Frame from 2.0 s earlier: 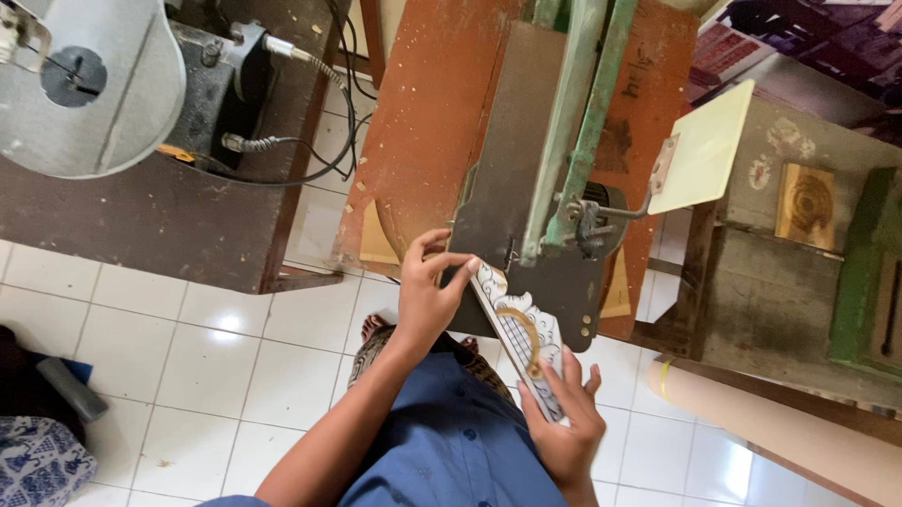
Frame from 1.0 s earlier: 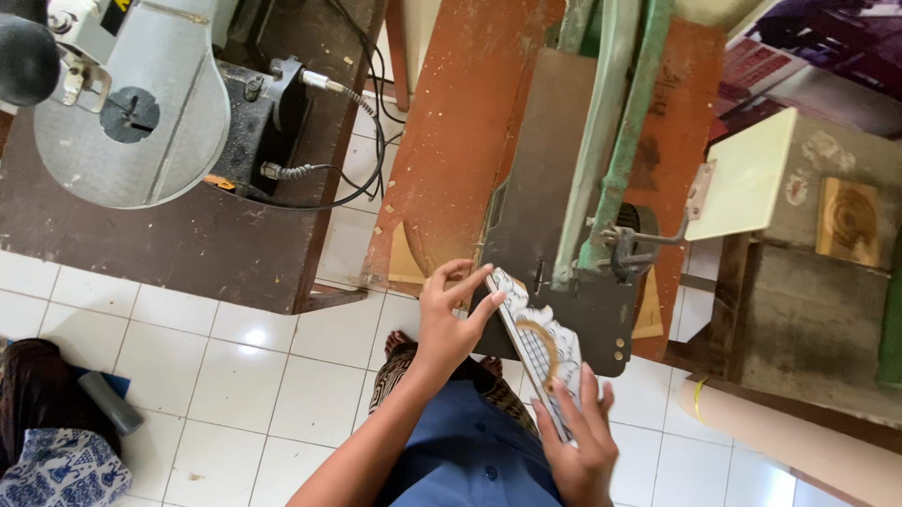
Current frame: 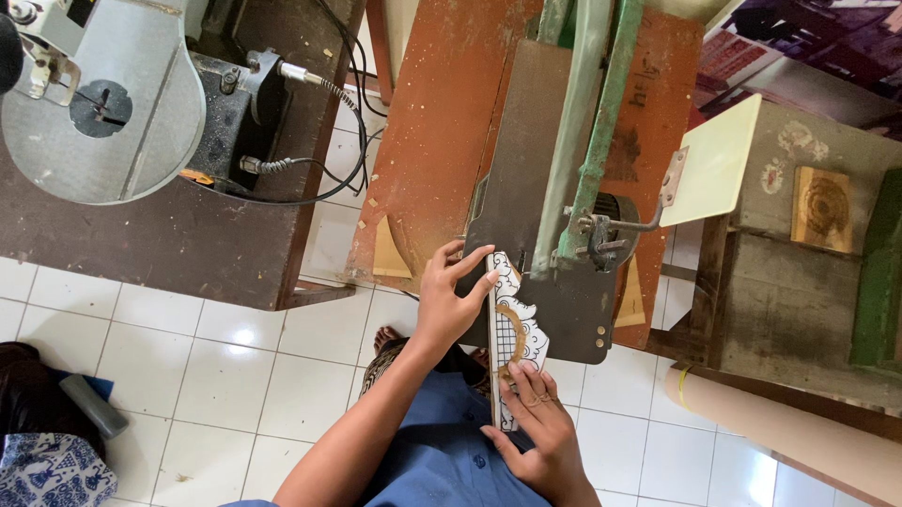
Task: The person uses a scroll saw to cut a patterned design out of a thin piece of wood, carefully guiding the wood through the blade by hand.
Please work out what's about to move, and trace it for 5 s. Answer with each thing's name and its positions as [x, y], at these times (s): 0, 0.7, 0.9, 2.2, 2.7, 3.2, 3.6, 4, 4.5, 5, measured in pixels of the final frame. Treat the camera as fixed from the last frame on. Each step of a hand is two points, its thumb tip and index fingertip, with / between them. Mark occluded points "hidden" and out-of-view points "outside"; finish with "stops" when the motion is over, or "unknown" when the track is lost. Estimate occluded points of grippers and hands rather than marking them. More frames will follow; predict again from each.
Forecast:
thin wood piece with white patterned template: [513, 337] [507, 336] [500, 334] [489, 326] stops
left hand: [495, 274]/[492, 248] [498, 270]/[498, 245] [495, 267]/[497, 242] [498, 262]/[504, 235] [498, 260]/[504, 235] [498, 260]/[503, 234] [499, 259]/[505, 233] [499, 259]/[503, 233] [499, 256]/[504, 232] [498, 263]/[502, 240]
right hand: [485, 425]/[501, 382] [477, 430]/[488, 388] [466, 428]/[477, 388] [439, 414]/[453, 376] [440, 413]/[452, 374] [440, 409]/[452, 372] [440, 408]/[453, 371] [440, 409]/[454, 372] [445, 405]/[457, 370] [441, 413]/[456, 379]

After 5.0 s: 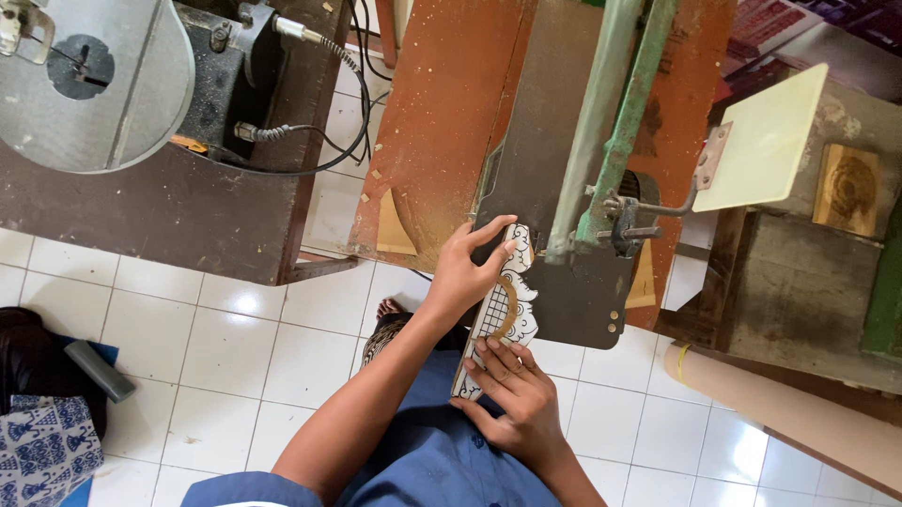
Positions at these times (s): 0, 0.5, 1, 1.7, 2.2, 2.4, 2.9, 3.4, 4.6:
thin wood piece with white patterned template: [503, 308] [508, 311] [512, 312] [513, 313] [516, 313] [519, 313] [520, 313] [522, 311] [525, 318]
right hand: [450, 397]/[466, 363] [462, 402]/[476, 368] [470, 405]/[479, 370] [477, 403]/[485, 370] [481, 407]/[489, 373] [485, 407]/[493, 375] [489, 407]/[495, 374] [493, 406]/[498, 373] [498, 414]/[502, 380]

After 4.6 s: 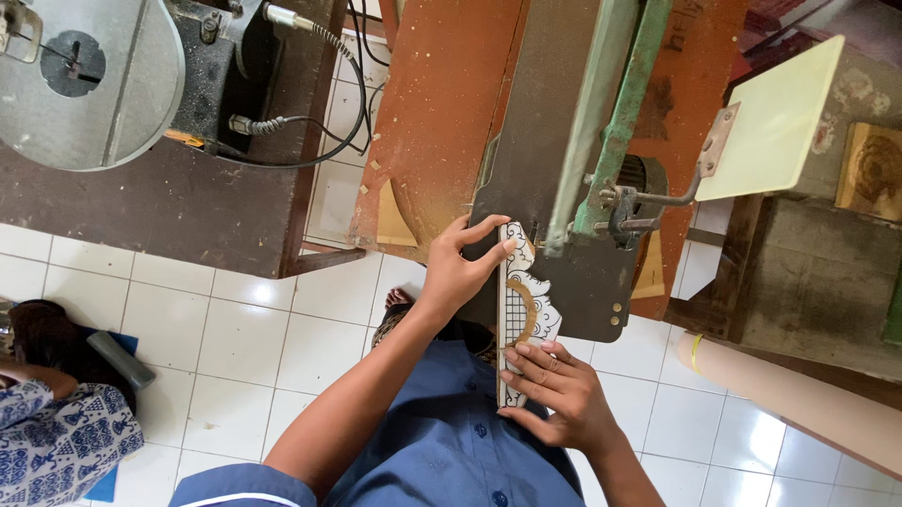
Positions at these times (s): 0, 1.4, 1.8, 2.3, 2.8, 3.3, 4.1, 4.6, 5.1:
right hand: [496, 408]/[500, 374] [509, 401]/[511, 368] [511, 400]/[512, 368] [511, 401]/[513, 368] [513, 400]/[513, 367] [513, 399]/[515, 365] [519, 396]/[518, 363] stops

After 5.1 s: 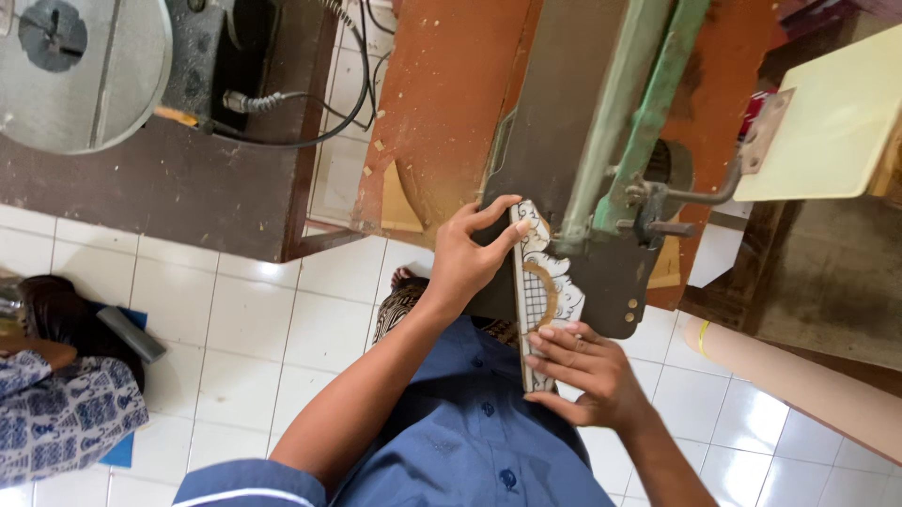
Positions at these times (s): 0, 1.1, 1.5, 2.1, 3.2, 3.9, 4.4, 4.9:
left hand: [525, 224]/[520, 200] [524, 228]/[520, 207] [524, 232]/[518, 213] [524, 234]/[514, 219] [525, 235]/[516, 217] [524, 233]/[517, 213] [523, 232]/[515, 210] [523, 232]/[513, 205]
right hand: [524, 393]/[527, 358] [503, 397]/[509, 368] [523, 403]/[524, 370] [551, 400]/[547, 368] [557, 396]/[551, 363] [556, 392]/[550, 361] [550, 396]/[545, 360] [544, 394]/[541, 360]

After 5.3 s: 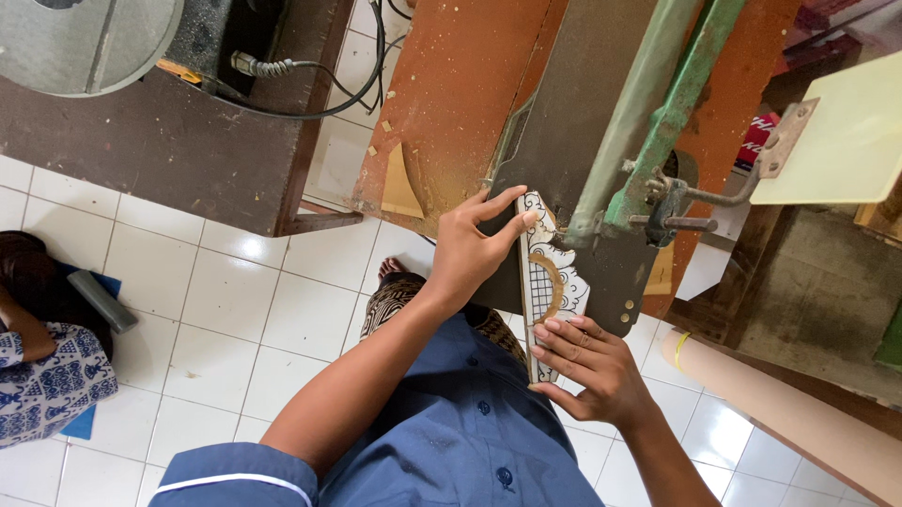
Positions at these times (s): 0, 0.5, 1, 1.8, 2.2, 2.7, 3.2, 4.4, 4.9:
right hand: [528, 385]/[532, 350] [523, 382]/[527, 348] [520, 382]/[524, 349] [509, 379]/[517, 346] [506, 379]/[515, 347] [507, 377]/[516, 347] [510, 378]/[517, 346] stops

